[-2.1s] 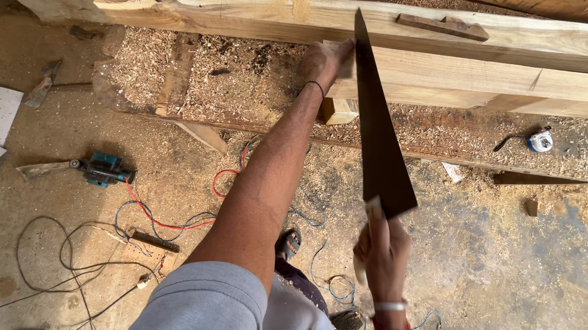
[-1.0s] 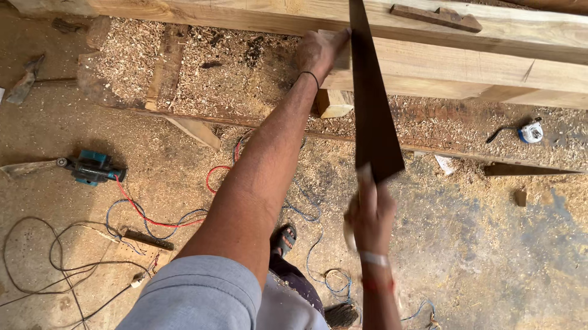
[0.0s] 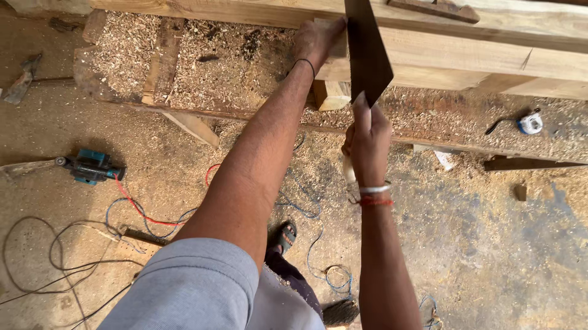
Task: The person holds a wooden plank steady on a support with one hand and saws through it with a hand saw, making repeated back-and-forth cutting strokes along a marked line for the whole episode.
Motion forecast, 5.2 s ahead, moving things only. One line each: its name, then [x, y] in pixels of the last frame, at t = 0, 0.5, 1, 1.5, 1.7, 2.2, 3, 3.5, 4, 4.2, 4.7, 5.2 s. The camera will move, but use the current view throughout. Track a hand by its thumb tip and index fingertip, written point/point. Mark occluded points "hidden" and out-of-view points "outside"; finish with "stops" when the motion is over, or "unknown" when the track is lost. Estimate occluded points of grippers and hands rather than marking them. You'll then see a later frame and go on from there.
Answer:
hand saw with white handle: [368, 52] [376, 88] [374, 158] [368, 177] [371, 77] [358, 165] [373, 154] [372, 164] [366, 100] [377, 174] [377, 165] [367, 111]
left hand: [342, 21]/[327, 42] [345, 15]/[334, 37] [344, 16]/[330, 38] [344, 16]/[334, 40] [343, 13]/[330, 40] [342, 11]/[321, 28] [328, 71]/[330, 16] [330, 78]/[332, 17] [329, 73]/[333, 18] [330, 77]/[332, 18] [331, 75]/[333, 18] [331, 72]/[335, 15]
right hand: [362, 101]/[349, 119] [370, 143]/[357, 160] [371, 210]/[356, 226] [357, 232]/[347, 241] [366, 133]/[354, 148] [349, 226]/[340, 241] [369, 208]/[354, 230] [364, 221]/[349, 234] [357, 153]/[347, 153] [369, 232]/[354, 241] [370, 228]/[356, 226] [356, 165]/[352, 155]

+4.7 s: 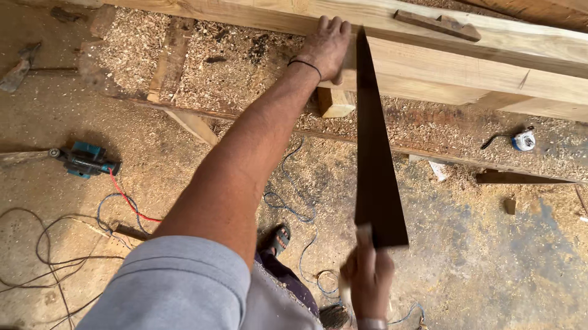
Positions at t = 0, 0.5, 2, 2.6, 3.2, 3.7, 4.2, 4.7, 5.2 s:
hand saw with white handle: [377, 174] [370, 121] [371, 117] [372, 102] [373, 71] [371, 117] [363, 159] [356, 180] [342, 158]
left hand: [334, 83]/[339, 27] [334, 80]/[341, 25] [332, 76]/[339, 21] [333, 78]/[341, 22] [333, 78]/[342, 25] [331, 79]/[340, 22] [332, 79]/[338, 21] [330, 80]/[336, 26] [321, 81]/[329, 29]
right hand: [367, 236]/[353, 233] [357, 173]/[353, 163] [365, 172]/[351, 189] [368, 152]/[351, 168] [363, 135]/[356, 131] [363, 174]/[353, 167] [352, 210]/[339, 217] [343, 227]/[333, 228] [331, 204]/[324, 201]

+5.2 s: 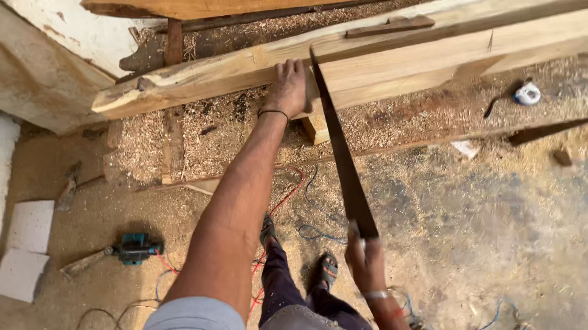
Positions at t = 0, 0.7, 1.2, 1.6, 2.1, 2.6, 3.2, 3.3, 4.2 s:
hand saw with white handle: [347, 174] [335, 192] [336, 182] [322, 96] [328, 101] [352, 144] [352, 131] [335, 83] [363, 189]
right hand: [352, 223]/[346, 221] [345, 249]/[342, 243] [344, 232]/[342, 227] [331, 149]/[325, 157] [338, 153]/[334, 159] [355, 191]/[350, 195] [359, 182]/[353, 193] [345, 138]/[340, 153] [364, 237]/[361, 238]

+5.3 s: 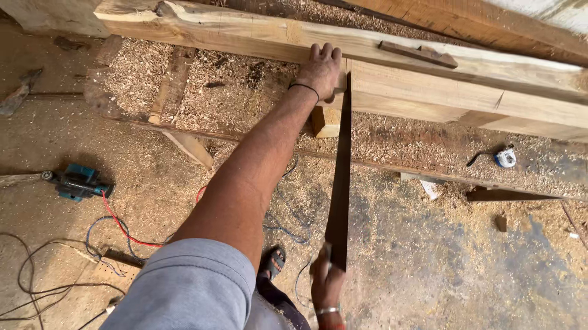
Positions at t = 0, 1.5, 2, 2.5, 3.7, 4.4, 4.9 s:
hand saw with white handle: [341, 197] [355, 101] [356, 109] [351, 143] [355, 118] [355, 104] [354, 107]
left hand: [324, 98]/[330, 54] [323, 101]/[330, 54] [323, 99]/[331, 55] [322, 86]/[335, 51] [323, 99]/[332, 54] stops
right hand: [326, 241]/[323, 237] [340, 154]/[332, 162] [345, 159]/[334, 169] [340, 191]/[332, 198] [344, 166]/[334, 174] [338, 161]/[330, 167] [341, 159]/[332, 166]

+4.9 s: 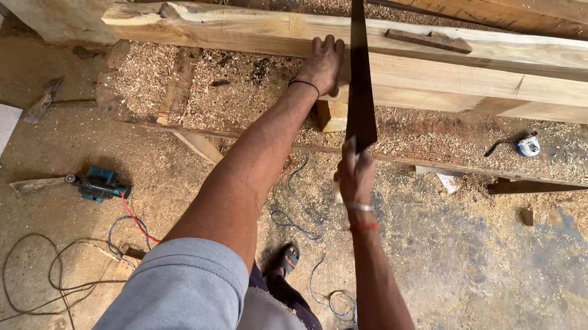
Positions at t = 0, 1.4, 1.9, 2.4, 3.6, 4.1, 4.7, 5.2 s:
hand saw with white handle: [361, 99] [364, 170] [363, 135] [366, 95] [361, 130] [364, 98] [359, 110] [364, 91]
right hand: [349, 153]/[341, 161] [352, 221]/[343, 228] [356, 184]/[346, 193] [352, 149]/[345, 158] [353, 176]/[343, 183] [350, 155]/[343, 156] [345, 164]/[341, 161] [352, 145]/[347, 151]

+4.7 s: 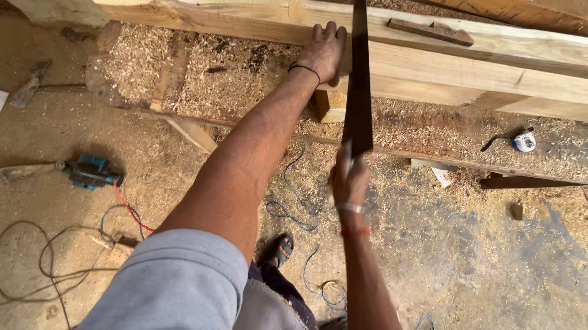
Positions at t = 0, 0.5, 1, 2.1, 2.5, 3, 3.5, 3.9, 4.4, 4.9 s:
hand saw with white handle: [358, 101] [363, 81] [359, 98] [347, 169] [349, 171] [351, 175] [363, 161] [381, 148] [383, 149] [391, 162]
left hand: [328, 83]/[336, 34] [328, 84]/[336, 36] [328, 78]/[339, 31] [340, 61]/[315, 27] [342, 38]/[331, 31] [332, 41]/[329, 37] [330, 23]/[325, 31] [327, 15]/[327, 27] stops
right hand: [342, 155]/[338, 153] [350, 137]/[344, 142] [347, 151]/[338, 159] [337, 223]/[329, 222] [338, 227]/[332, 228] [339, 229]/[334, 233] [352, 217]/[343, 241] [379, 209]/[364, 201] [382, 209]/[375, 192] [389, 222]/[380, 202]

